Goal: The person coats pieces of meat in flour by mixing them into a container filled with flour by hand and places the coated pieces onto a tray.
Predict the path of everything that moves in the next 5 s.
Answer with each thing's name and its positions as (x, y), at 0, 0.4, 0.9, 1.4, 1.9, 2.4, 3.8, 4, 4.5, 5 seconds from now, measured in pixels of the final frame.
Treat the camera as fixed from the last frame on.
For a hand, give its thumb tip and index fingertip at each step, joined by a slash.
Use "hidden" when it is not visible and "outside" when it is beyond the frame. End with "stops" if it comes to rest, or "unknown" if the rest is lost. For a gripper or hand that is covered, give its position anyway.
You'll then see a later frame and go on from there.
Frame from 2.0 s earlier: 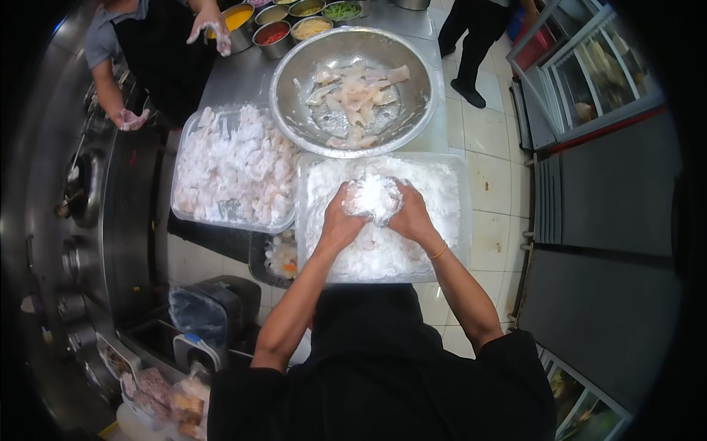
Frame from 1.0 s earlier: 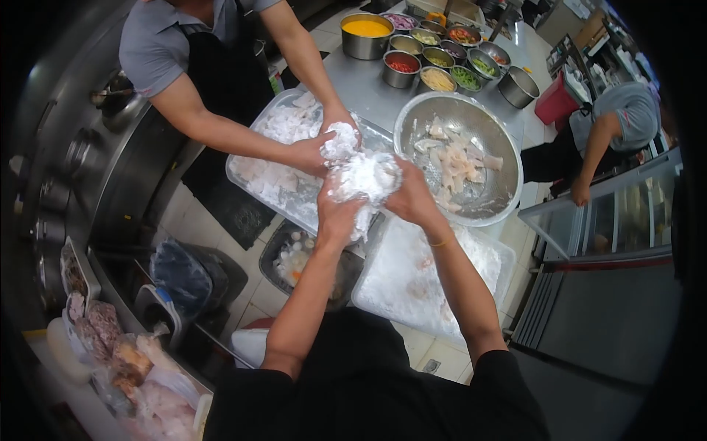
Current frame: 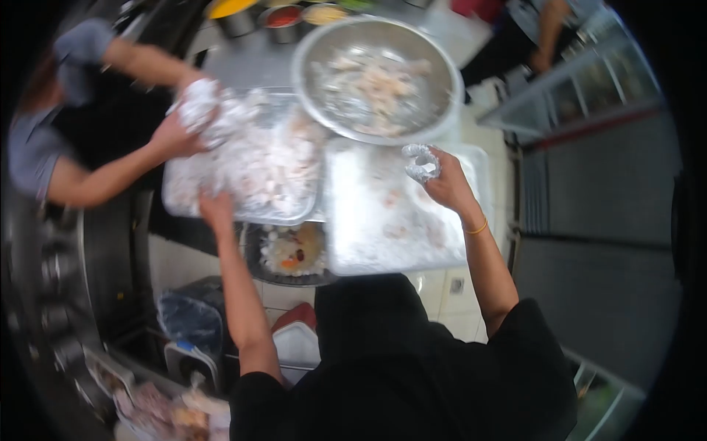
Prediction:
small clump of flour-coated meat pieces: hidden (391, 207) (392, 193) (396, 180) (399, 181) (404, 182) hidden hidden hidden hidden
bunch of raw meat slices: (376, 86) (376, 86) (376, 86) (376, 86) (376, 86) (376, 86) (374, 102) (380, 113) (383, 118) (386, 123)
left hand: (223, 191)/(207, 182) (354, 213)/(348, 183) (389, 210)/(373, 174) (386, 196)/(373, 157) (388, 194)/(378, 161) (396, 194)/(385, 161) (366, 76)/(361, 63) (368, 94)/(365, 85) (380, 100)/(368, 97) (376, 142)/(373, 103)
right hand: (413, 172)/(412, 157) (426, 225)/(432, 188) (407, 211)/(412, 178) (402, 199)/(425, 161) (401, 193)/(419, 166) (398, 195)/(406, 169) (380, 82)/(375, 70) (391, 96)/(379, 88) (397, 109)/(390, 100) (407, 134)/(385, 113)

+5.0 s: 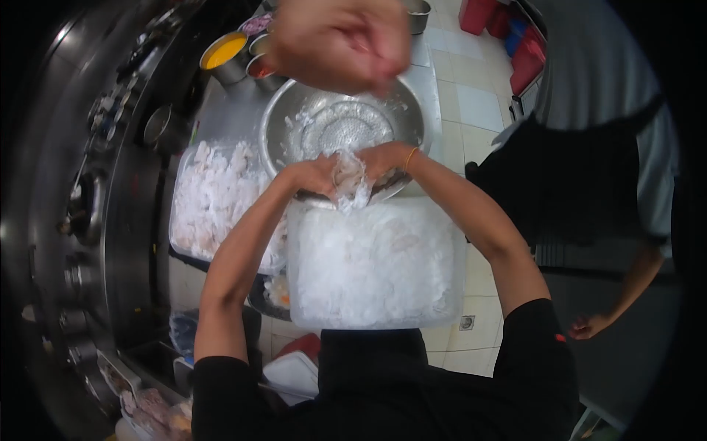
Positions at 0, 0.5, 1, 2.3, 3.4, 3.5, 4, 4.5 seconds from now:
bunch of raw meat slices: (349, 179) (358, 182) (352, 184) (359, 252) (369, 264) (368, 264) (363, 263) (365, 244)
left hand: (335, 201)/(339, 157) (344, 200)/(342, 187) (340, 202)/(346, 177) (359, 260)/(355, 240) (341, 294)/(330, 262) (333, 298)/(317, 268) (329, 262)/(327, 246) (359, 261)/(352, 230)
right hand: (367, 190)/(353, 166) (369, 190)/(363, 172) (363, 200)/(363, 177) (371, 255)/(379, 230) (408, 282)/(423, 244) (409, 291)/(434, 256) (401, 267)/(406, 243) (374, 261)/(382, 227)

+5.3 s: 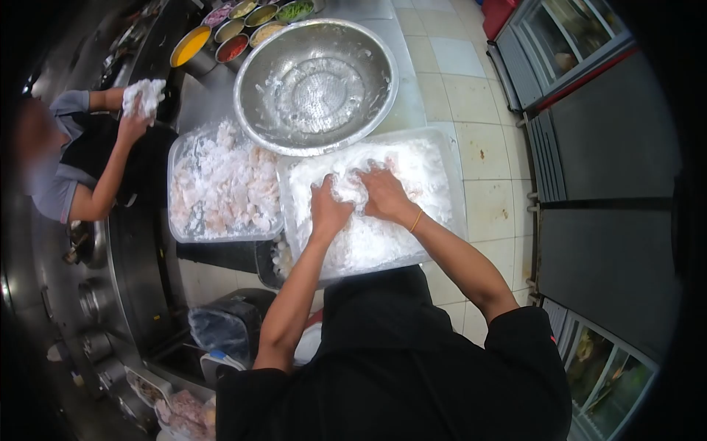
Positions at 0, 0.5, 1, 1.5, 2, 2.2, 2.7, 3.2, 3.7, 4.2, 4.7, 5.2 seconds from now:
bunch of raw meat slices: (351, 187) (365, 198) (356, 185) (359, 193) (355, 186) (352, 183) (254, 169) (193, 179) (209, 178) hidden hidden hidden
left hand: (351, 201)/(331, 176) (343, 221)/(322, 188) (340, 200)/(330, 176) (339, 208)/(324, 185) (350, 198)/(332, 177) (349, 195)/(335, 171) (248, 185)/(233, 164) (175, 196)/(167, 188) (187, 195)/(180, 186) (349, 205)/(339, 172) (359, 211)/(352, 186) (338, 221)/(333, 194)
right hand: (367, 205)/(356, 169) (402, 205)/(392, 170) (377, 192)/(374, 170) (377, 211)/(387, 163) (362, 208)/(366, 161) (356, 201)/(359, 160) (251, 188)/(242, 155) (203, 168)/(199, 152) (391, 218)/(395, 174) (376, 216)/(374, 176) (373, 216)/(365, 186) (366, 210)/(363, 190)

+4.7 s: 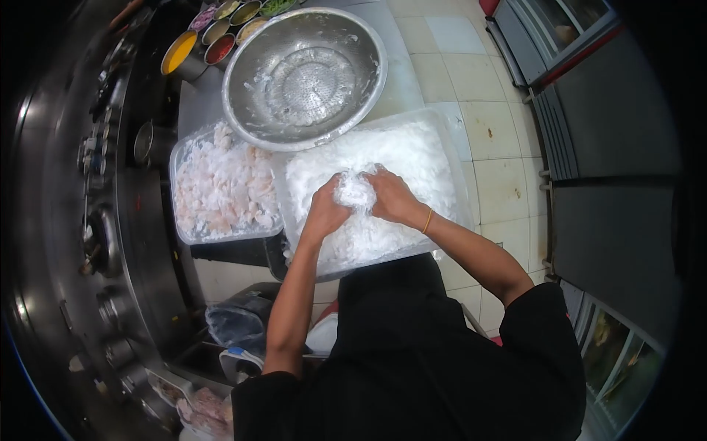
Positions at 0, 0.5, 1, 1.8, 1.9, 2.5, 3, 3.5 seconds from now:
handful of flour-coated meat pieces: (356, 191) (347, 194) (398, 175) (376, 190) (373, 192) (211, 170) hidden hidden
left hand: (357, 202)/(349, 177) (335, 214)/(328, 187) (342, 238)/(333, 208) (336, 244)/(338, 222) (338, 243)/(340, 221) (202, 205)/(194, 199) (192, 208)/(180, 205) (238, 116)/(237, 113)
right hand: (373, 206)/(363, 176) (362, 201)/(358, 181) (390, 188)/(390, 170) (369, 202)/(368, 185) (365, 205)/(364, 188) (218, 177)/(219, 162) (212, 170)/(214, 153) (370, 51)/(388, 49)

